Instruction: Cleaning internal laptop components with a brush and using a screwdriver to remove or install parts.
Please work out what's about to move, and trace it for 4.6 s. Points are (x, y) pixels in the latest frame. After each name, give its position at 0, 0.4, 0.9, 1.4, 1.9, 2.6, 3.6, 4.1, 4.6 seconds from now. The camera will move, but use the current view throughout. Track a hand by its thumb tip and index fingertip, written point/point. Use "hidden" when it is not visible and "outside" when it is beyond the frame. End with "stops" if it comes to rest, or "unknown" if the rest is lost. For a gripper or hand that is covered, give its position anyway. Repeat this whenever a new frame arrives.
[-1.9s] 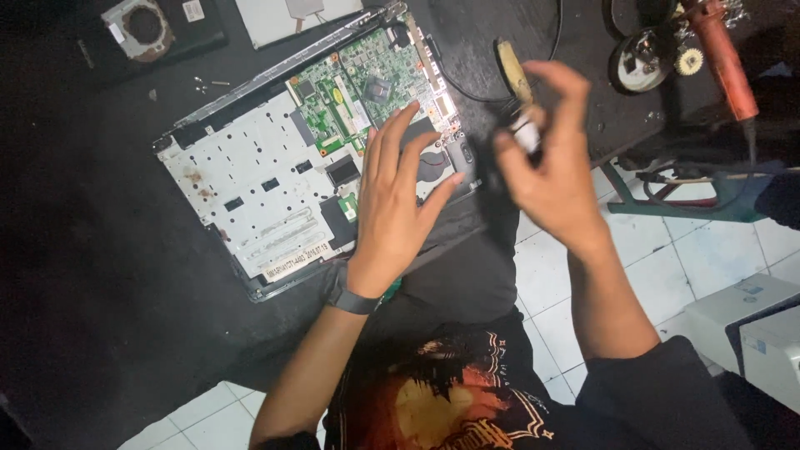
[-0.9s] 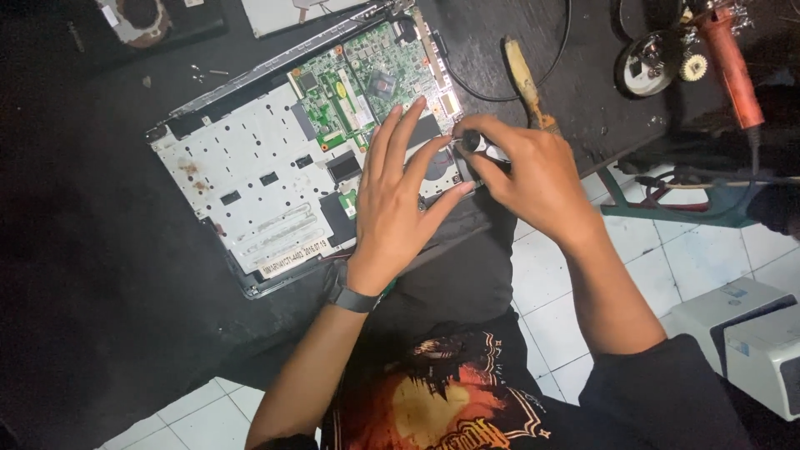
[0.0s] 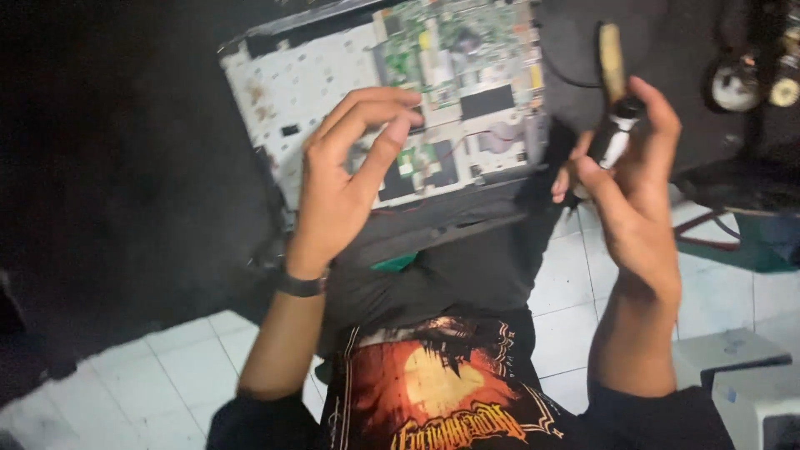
black and white screwdriver: (609, 150) (467, 187) (381, 180) (381, 183) (351, 221) (346, 215) (355, 203) (407, 171) (389, 183)
left hand: (406, 131)/(416, 129) (318, 218)/(314, 196) (332, 203)/(331, 152) (335, 200)/(333, 151) (340, 203)/(335, 150) (338, 204)/(334, 150) (335, 203)/(335, 150) (328, 203)/(338, 164) (335, 222)/(331, 200)
right hand: (580, 171)/(636, 82) (453, 190)/(496, 126) (372, 190)/(392, 148) (372, 190)/(388, 155) (356, 233)/(329, 232) (343, 225)/(322, 227) (356, 218)/(345, 199) (388, 192)/(430, 143) (375, 201)/(413, 150)

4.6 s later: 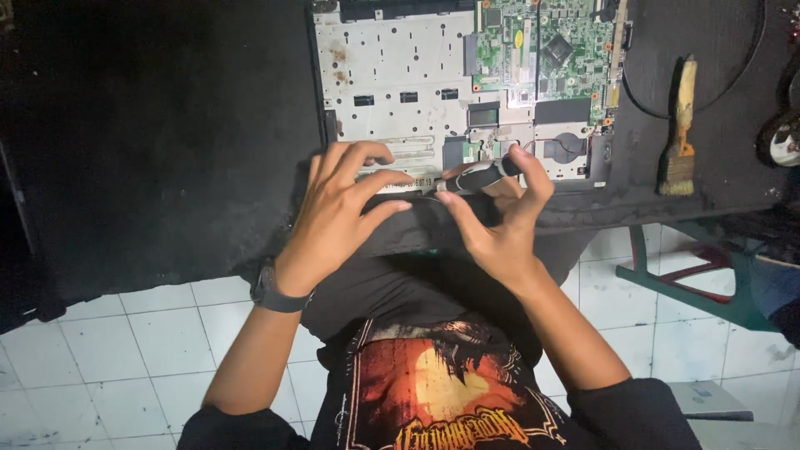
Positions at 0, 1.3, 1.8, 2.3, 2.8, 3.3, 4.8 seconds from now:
black and white screwdriver: (472, 179) (456, 188) (473, 178) (544, 164) (611, 131) (660, 142) (675, 110)
left hand: (404, 208)/(406, 184) (395, 206)/(402, 182) (407, 205)/(408, 183) (426, 185)/(424, 178) outside outside (333, 131)/(306, 144)
right hand: (446, 195)/(516, 150) (434, 200)/(484, 168) (448, 193)/(525, 150) (505, 175)/(623, 134) (554, 149)/(673, 106) (623, 152)/(753, 119) (678, 134)/(696, 148)

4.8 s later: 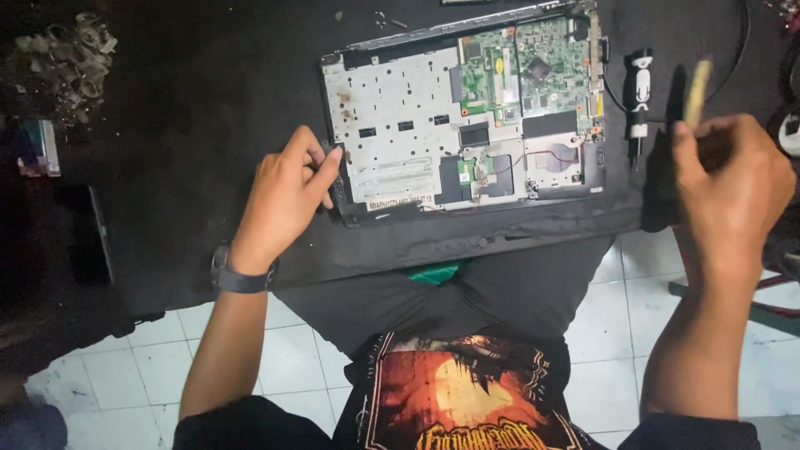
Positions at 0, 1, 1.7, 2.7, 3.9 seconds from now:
wooden-handled paintbrush: (691, 112) (519, 201) (506, 193) (493, 229) (480, 152)
long black L-shaped speaker: (354, 210) (410, 216) (413, 196) (437, 177) (387, 147)
left hand: (338, 160)/(317, 172) (378, 200)/(372, 187) (399, 186)/(404, 149) (457, 187)/(421, 199) (386, 152)/(400, 118)
right hand: (686, 133)/(709, 144) (490, 200)/(507, 192) (488, 197)/(495, 182) (448, 244)/(471, 242) (451, 161)/(460, 145)

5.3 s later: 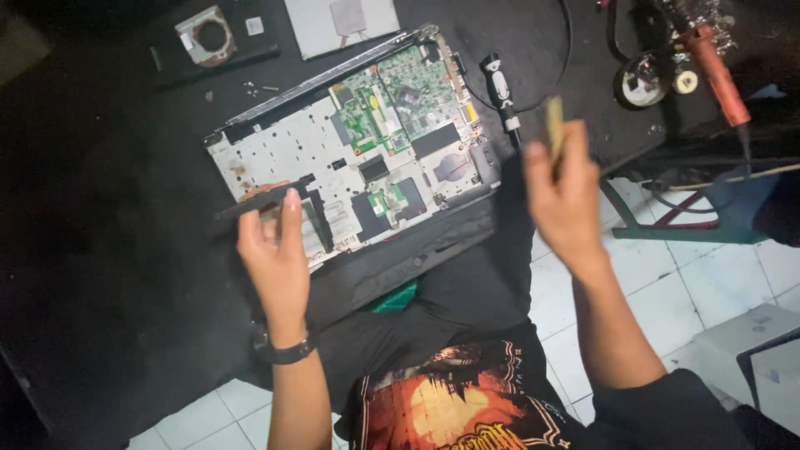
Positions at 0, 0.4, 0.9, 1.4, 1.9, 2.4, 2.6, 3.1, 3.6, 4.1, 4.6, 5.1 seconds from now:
wooden-handled paintbrush: (554, 131) (502, 149) (503, 166) (458, 196) (502, 224) (543, 176) (509, 164) (482, 158) (496, 149) (437, 237) (461, 241) (475, 193)
long black L-shaped speaker: (285, 193) (304, 172) stops
black L-shaped speaker with wide end: (485, 164) (485, 164) (477, 168) (430, 193) (393, 181) (425, 185) (423, 186) (422, 186) (392, 183) (398, 200) (374, 205) (376, 205)
left hand: (297, 195)/(277, 180) (319, 182)/(300, 156) (284, 212)/(214, 180) (445, 252)/(450, 236) (412, 226)/(413, 215) (417, 234)/(425, 210) (415, 232)/(420, 210) (412, 234)/(421, 212) (391, 223)/(400, 205) (366, 234)/(314, 230) (364, 214)/(368, 227) (380, 226)/(382, 224)
right hand: (540, 147)/(547, 141) (478, 175)/(509, 157) (467, 184)/(498, 163) (439, 212)/(451, 180) (483, 212)/(469, 216) (532, 165)/(504, 162) (470, 151)/(471, 146) (440, 156)/(448, 158) (467, 164)/(459, 176) (410, 211)/(417, 204) (440, 248)/(408, 230) (428, 196)/(426, 180)

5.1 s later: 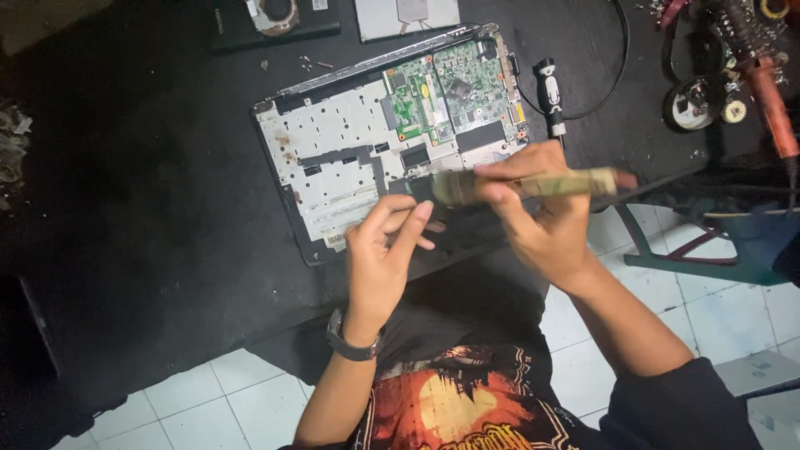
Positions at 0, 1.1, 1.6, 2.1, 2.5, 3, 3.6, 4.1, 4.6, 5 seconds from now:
wooden-handled paintbrush: (531, 186) (526, 232) (498, 232) (529, 226) (515, 240) (501, 249) (528, 191) (511, 237) (523, 232) (551, 199)
black L-shaped speaker with wide end: (419, 190) (422, 198) (421, 207) (413, 198) (416, 199) (412, 192) (416, 199) (405, 197) (413, 198) (417, 204)
left hand: (426, 209)/(425, 208) (426, 210)/(419, 216) (427, 217)/(424, 220) (419, 210)/(415, 221) (419, 212)/(414, 223) (414, 209)/(411, 218) (427, 215)/(423, 220) (402, 203)/(398, 216) (408, 212)/(409, 222) (425, 212)/(424, 217)
right hand: (484, 183)/(482, 168) (483, 217)/(477, 204) (446, 226)/(456, 208) (488, 212)/(495, 214) (472, 231)/(482, 235) (455, 230)/(458, 227) (497, 180)/(490, 181) (467, 236)/(480, 211) (485, 223)/(492, 201) (515, 183)/(521, 184)

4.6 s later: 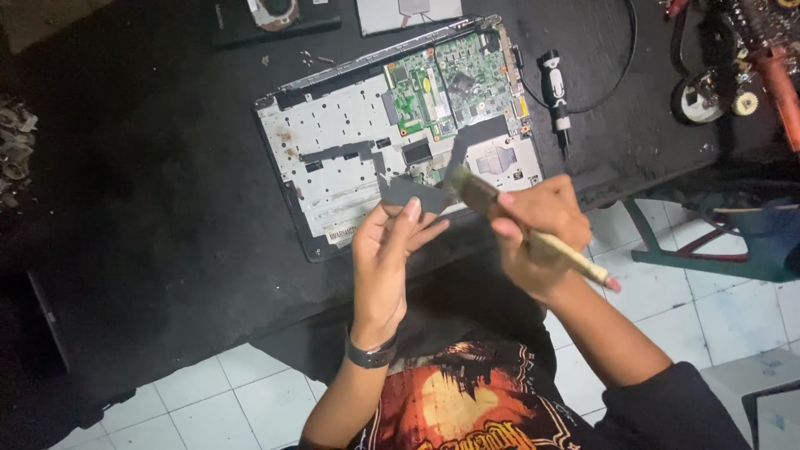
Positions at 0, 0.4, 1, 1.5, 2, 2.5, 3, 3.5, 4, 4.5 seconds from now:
wooden-handled paintbrush: (528, 229) (556, 196) (488, 230) (505, 207) (544, 144) (356, 158) (342, 153) (333, 154) (361, 119) (441, 137)
long black L-shaped speaker: (356, 148) (356, 148) (356, 148) (356, 148) (356, 148) (341, 147) (321, 146) (324, 146) (324, 127) (391, 158)
black L-shaped speaker with wide end: (416, 194) (420, 200) (416, 191) (419, 197) (302, 202) (281, 246) (302, 275) (302, 288) (316, 279) (327, 275)
left hand: (411, 208)/(412, 218) (428, 208)/(427, 213) (424, 204)/(410, 200) (426, 209)/(416, 206) (301, 214)/(294, 205) (277, 261)/(274, 235) (285, 278)/(287, 266) (294, 277)/(298, 263) (301, 275)/(306, 260) (305, 274)/(313, 257)
right hand: (489, 219)/(496, 198) (520, 179)/(526, 181) (438, 224)/(453, 213) (458, 192)/(462, 180) (513, 140)/(515, 166) (374, 171)/(361, 135) (359, 161)/(357, 134) (356, 156)/(340, 132) (342, 143)/(343, 128) (404, 160)/(387, 167)

